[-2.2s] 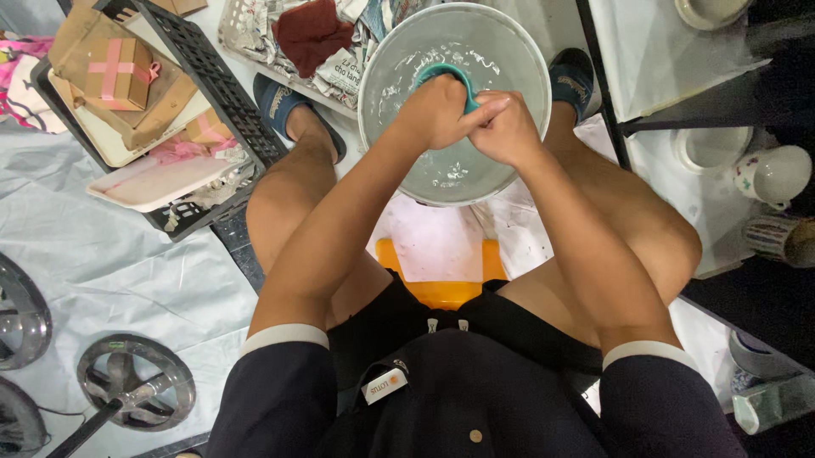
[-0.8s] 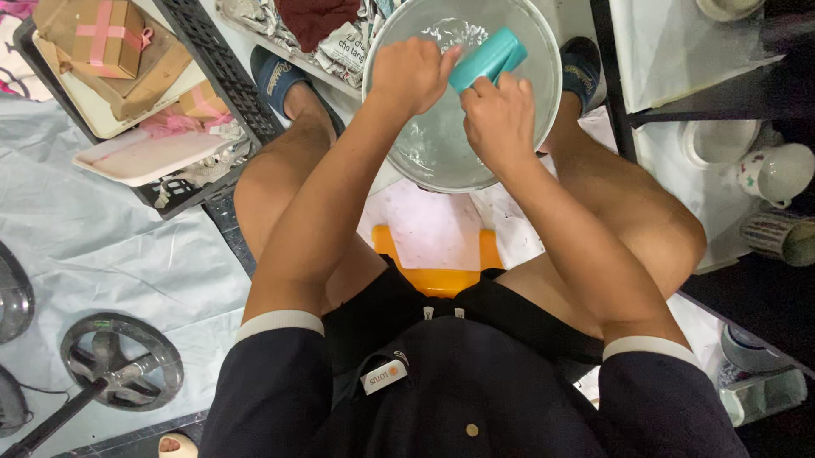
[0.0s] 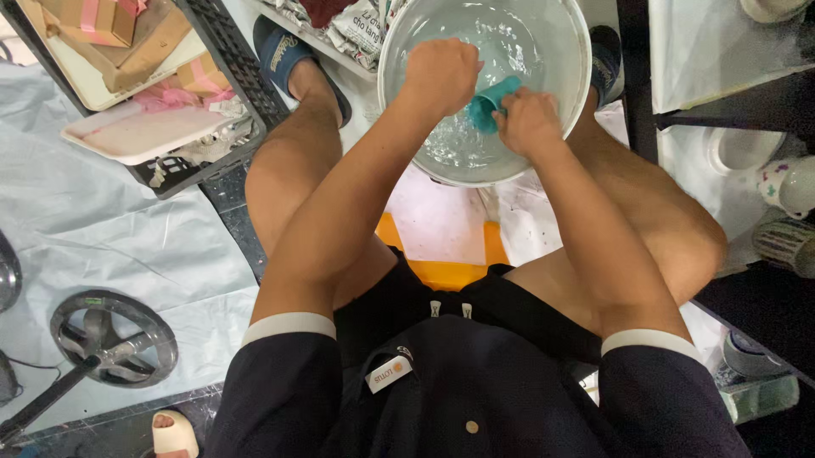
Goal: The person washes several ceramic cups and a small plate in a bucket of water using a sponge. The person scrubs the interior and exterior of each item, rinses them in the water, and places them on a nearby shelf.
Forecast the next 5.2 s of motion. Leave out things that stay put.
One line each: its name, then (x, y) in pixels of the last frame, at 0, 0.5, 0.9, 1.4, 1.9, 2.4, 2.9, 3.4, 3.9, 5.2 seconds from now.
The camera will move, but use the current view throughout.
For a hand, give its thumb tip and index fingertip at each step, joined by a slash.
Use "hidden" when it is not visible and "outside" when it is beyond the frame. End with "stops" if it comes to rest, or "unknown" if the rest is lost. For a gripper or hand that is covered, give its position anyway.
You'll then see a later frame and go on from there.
teal ceramic mug: (494, 104) (486, 83) (476, 47) (483, 48) (493, 40) (518, 52) (513, 24) (508, 30) (479, 110) (506, 59)
left hand: (479, 67)/(461, 69) (485, 57)/(477, 58) (518, 77)/(478, 72) (485, 84)/(491, 67) (496, 84)/(490, 72) (449, 110)/(441, 72) (456, 108)/(444, 90) (463, 109)/(450, 87) (466, 109)/(456, 83) (499, 98)/(505, 29)
right hand: (497, 116)/(507, 113) (506, 90)/(494, 106) (507, 80)/(489, 85) (518, 61)/(529, 85) (525, 45)/(533, 76) (514, 61)/(536, 71) (520, 83)/(523, 79) (514, 78)/(518, 77) (485, 122)/(494, 113) (458, 113)/(491, 98)

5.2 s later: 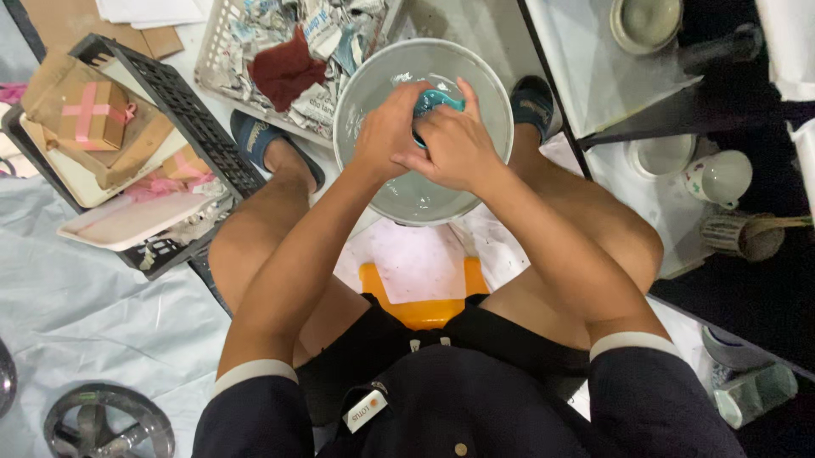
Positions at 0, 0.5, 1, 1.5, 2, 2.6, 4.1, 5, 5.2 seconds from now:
teal ceramic mug: (434, 112) (430, 123) (417, 119) (409, 130) (394, 164) (421, 184) (423, 138) (421, 143) (409, 156)
left hand: (436, 144)/(428, 90) (422, 155)/(421, 98) (424, 150)/(415, 95) (404, 160)/(403, 106) (403, 186)/(395, 150) (425, 202)/(420, 169) (423, 165)/(413, 116) (424, 138)/(425, 92) (396, 85)/(409, 81)
right hand: (402, 160)/(430, 145) (396, 184)/(414, 135) (418, 148)/(431, 146) (450, 141)/(453, 119) (452, 143)/(451, 120) (450, 148)/(450, 126) (440, 169)/(432, 169) (429, 171)/(428, 162) (418, 170)/(418, 156)

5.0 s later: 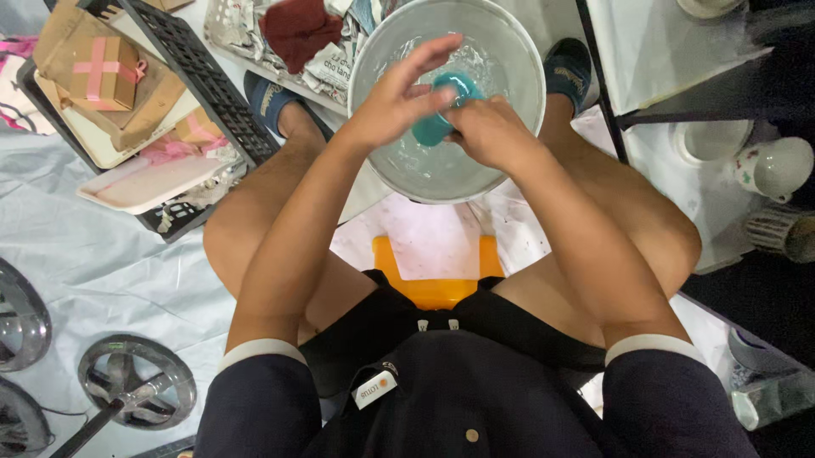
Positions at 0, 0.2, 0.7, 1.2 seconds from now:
teal ceramic mug: (443, 108) (429, 123) (457, 105) (446, 119)
left hand: (448, 103)/(450, 49) (419, 41)/(433, 35) outside outside
right hand: (450, 140)/(450, 130) (438, 139)/(439, 123) (489, 67)/(467, 82) (453, 91)/(455, 105)

